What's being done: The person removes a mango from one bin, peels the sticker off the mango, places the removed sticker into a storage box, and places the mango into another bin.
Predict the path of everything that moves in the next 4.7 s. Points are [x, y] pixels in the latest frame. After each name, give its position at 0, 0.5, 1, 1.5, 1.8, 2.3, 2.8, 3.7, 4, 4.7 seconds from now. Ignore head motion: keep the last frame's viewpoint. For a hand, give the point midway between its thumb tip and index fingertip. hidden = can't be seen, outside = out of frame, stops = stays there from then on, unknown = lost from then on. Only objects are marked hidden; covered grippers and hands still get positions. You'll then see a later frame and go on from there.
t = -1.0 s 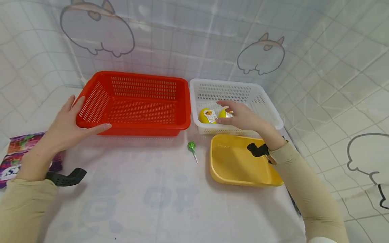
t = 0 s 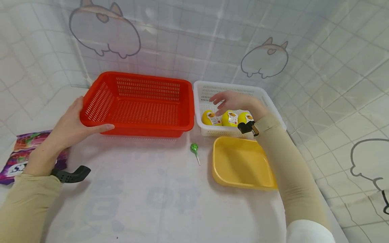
yellow mango: [210, 119] [210, 119] [210, 119] [210, 119] [209, 118] [208, 118] [208, 117] [209, 114] [212, 112] [214, 108]
white fruit label sticker: [214, 118] [214, 118] [214, 118] [214, 118] [211, 116] [208, 114] [206, 113] [208, 109] [210, 107] [215, 104]
right hand: [207, 109] [206, 113] [206, 117] [205, 119] [203, 120] [201, 118] [199, 117] [200, 113] [203, 110] [206, 106]

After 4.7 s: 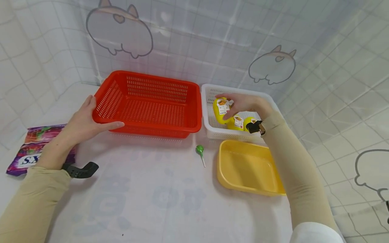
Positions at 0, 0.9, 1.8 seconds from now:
yellow mango: [222, 111] [226, 113] [227, 123]
white fruit label sticker: [223, 106] [228, 108] [231, 118]
right hand: [214, 108] [219, 109] [220, 118]

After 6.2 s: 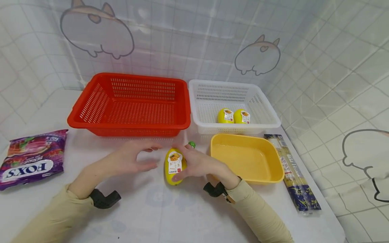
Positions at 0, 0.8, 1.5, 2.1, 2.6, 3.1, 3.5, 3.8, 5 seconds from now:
left hand: [154, 159] [167, 167] stops
right hand: [165, 162] [166, 161] [173, 159] stops

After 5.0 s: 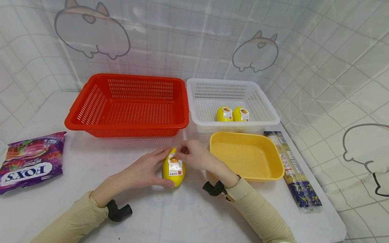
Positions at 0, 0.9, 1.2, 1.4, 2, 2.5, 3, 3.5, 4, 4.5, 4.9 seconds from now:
white fruit label sticker: [175, 165] [176, 161] [179, 158] [178, 158] [179, 157] [180, 155] [185, 149] [198, 146] [208, 143] [217, 143] [221, 148]
right hand: [170, 157] [170, 153] [172, 151] [172, 151] [173, 156] [175, 154] [180, 147] [193, 144] [204, 142] [214, 142] [217, 147]

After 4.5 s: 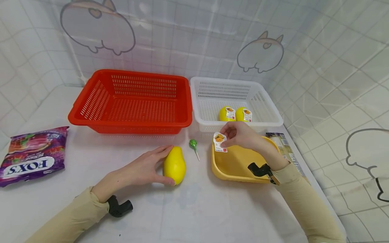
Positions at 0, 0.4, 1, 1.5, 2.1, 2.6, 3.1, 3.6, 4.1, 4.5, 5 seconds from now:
white fruit label sticker: [220, 142] [224, 148] [222, 153] stops
right hand: [217, 142] [220, 147] [218, 152] [217, 153] [216, 154] [217, 155] [219, 151] [220, 151] [221, 151] [223, 151] [224, 151]

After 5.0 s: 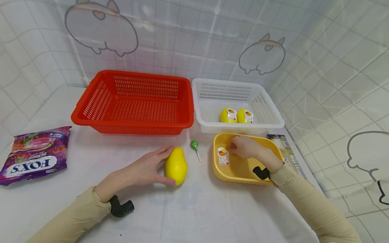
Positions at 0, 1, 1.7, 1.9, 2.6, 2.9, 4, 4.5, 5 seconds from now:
right hand: [225, 152] [220, 147] [195, 152] [188, 153] [175, 159] [173, 159] [171, 160] stops

